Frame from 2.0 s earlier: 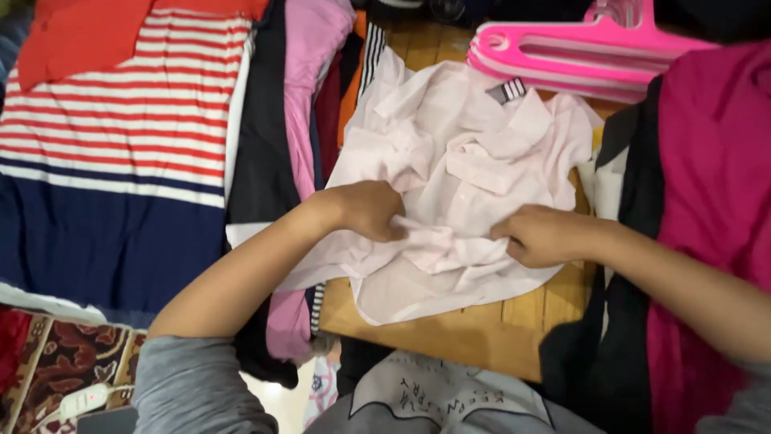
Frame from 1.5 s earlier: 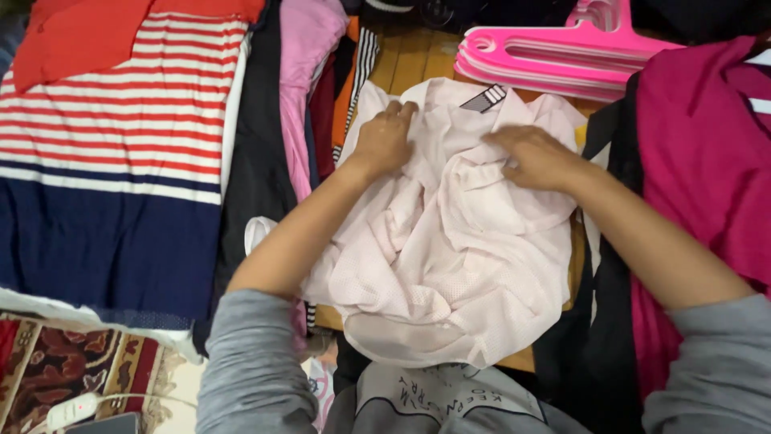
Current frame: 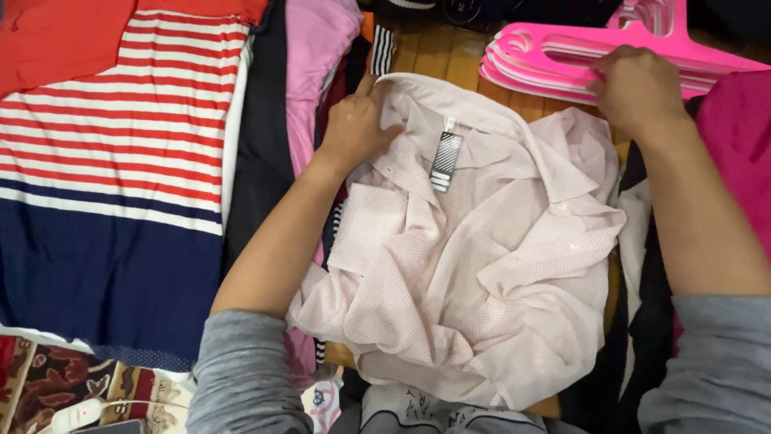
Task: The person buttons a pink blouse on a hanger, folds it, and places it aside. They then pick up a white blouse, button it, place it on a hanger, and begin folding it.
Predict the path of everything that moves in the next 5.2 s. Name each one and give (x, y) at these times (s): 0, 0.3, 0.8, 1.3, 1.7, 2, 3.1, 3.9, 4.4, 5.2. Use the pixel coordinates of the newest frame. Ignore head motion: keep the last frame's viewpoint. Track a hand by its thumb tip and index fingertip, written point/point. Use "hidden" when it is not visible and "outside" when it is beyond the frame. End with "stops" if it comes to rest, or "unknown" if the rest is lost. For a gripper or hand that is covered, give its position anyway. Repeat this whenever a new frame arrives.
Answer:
pale pink blouse: (464, 241) (469, 238) (462, 238) (454, 252) (452, 252) (453, 250) (471, 217) (458, 223) stops
pink plastic hanger: (660, 46) (673, 29) (618, 73) (549, 80) (521, 83) (510, 77) (475, 56) (484, 82) (489, 89) (493, 113)
left hand: (393, 122)/(388, 84) (370, 102)/(400, 68) (365, 106)/(392, 61) (398, 126)/(441, 62) (429, 96)/(417, 75) (422, 90)/(413, 77) (382, 55)/(368, 36) (412, 83)/(399, 64) (452, 172)/(448, 160) (437, 159)/(440, 150)
right hand: (594, 82)/(603, 74) (592, 84)/(589, 63) (495, 135)/(476, 108) (443, 138)/(440, 129) (425, 145)/(417, 131) (452, 169)/(440, 148) (692, 30)/(695, 35) (580, 114)/(598, 65) (579, 108)/(587, 88) (547, 179)/(548, 154)

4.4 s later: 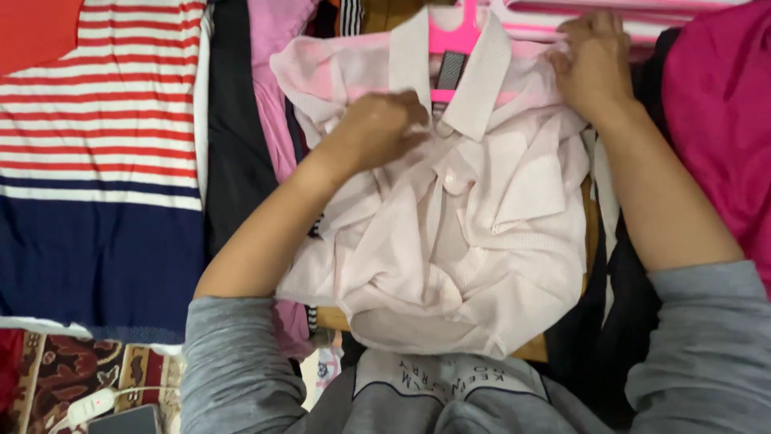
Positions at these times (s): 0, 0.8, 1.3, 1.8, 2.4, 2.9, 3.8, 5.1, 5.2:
left hand: (422, 131)/(417, 119) (404, 118)/(407, 109) (411, 242)/(405, 234) (428, 188)/(421, 163) (397, 207)/(407, 205) (437, 188)/(441, 183) (449, 193)/(452, 187) (448, 183)/(452, 177) (446, 181)/(452, 175)
right hand: (545, 56)/(552, 34) (515, 128)/(513, 103) (465, 243)/(464, 240) (476, 214)/(465, 190) (460, 215)/(457, 203) (459, 198)/(454, 188) (460, 188)/(458, 180) (457, 187)/(454, 173) (459, 187)/(456, 174)

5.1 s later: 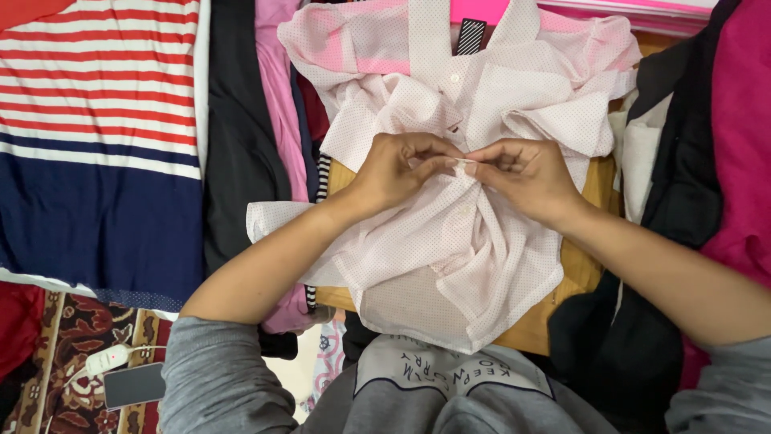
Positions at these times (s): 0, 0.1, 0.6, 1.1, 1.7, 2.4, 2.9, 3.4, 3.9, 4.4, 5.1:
left hand: (457, 163)/(463, 157) (455, 161)/(462, 155) (458, 171)/(455, 162) (436, 202)/(430, 198) (421, 156)/(432, 148) (438, 154)/(435, 149) (444, 159)/(450, 150) (446, 157)/(449, 150) (444, 147)/(451, 137) (453, 145)/(443, 138) (419, 175)/(413, 174)
right hand: (468, 168)/(466, 153) (470, 168)/(468, 153) (474, 164)/(468, 154) (472, 237)/(461, 237) (469, 165)/(466, 154) (465, 143)/(460, 133) (461, 147)/(460, 136) (452, 165)/(453, 141) (463, 151)/(459, 137) (464, 149)/(457, 142) (465, 223)/(452, 226)

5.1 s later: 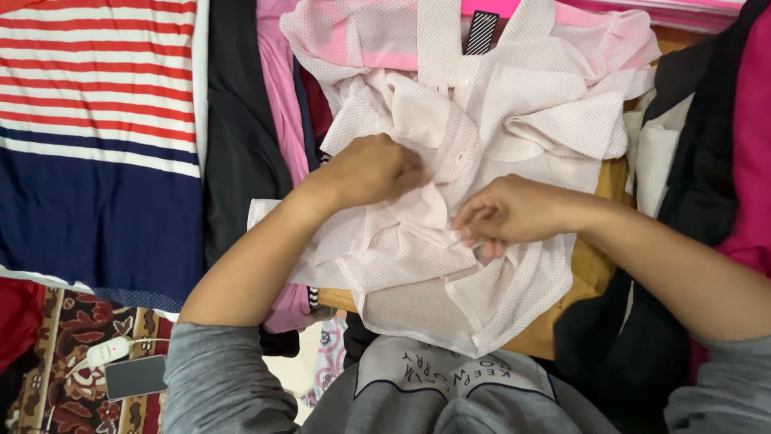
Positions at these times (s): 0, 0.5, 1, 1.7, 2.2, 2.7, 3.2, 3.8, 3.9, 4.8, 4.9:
left hand: (426, 177)/(420, 176) (429, 182)/(412, 150) (430, 149)/(422, 148) (462, 141)/(461, 128) (465, 144)/(467, 133) (461, 153)/(461, 144) (438, 171)/(443, 153) (412, 209)/(413, 201) (433, 162)/(430, 157) (434, 186)/(424, 161) (430, 176)/(424, 158)
right hand: (473, 226)/(458, 229) (488, 169)/(486, 154) (465, 155)/(460, 143) (471, 155)/(472, 142) (472, 144)/(471, 139) (469, 148)/(469, 144) (476, 159)/(472, 147) (488, 225)/(497, 224) (471, 187)/(475, 182) (454, 179)/(457, 172) (464, 175)/(470, 171)

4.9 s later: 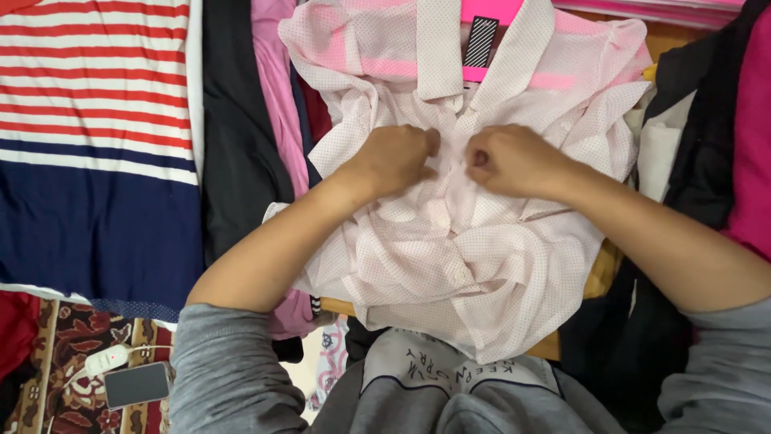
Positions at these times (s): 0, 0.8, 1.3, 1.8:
left hand: (432, 175)/(425, 156) (450, 122)/(456, 119) (457, 129)/(461, 120) (461, 125)/(457, 128)
right hand: (467, 173)/(472, 169) (469, 149)/(475, 141) (472, 129)/(472, 126) (466, 126)/(465, 124)

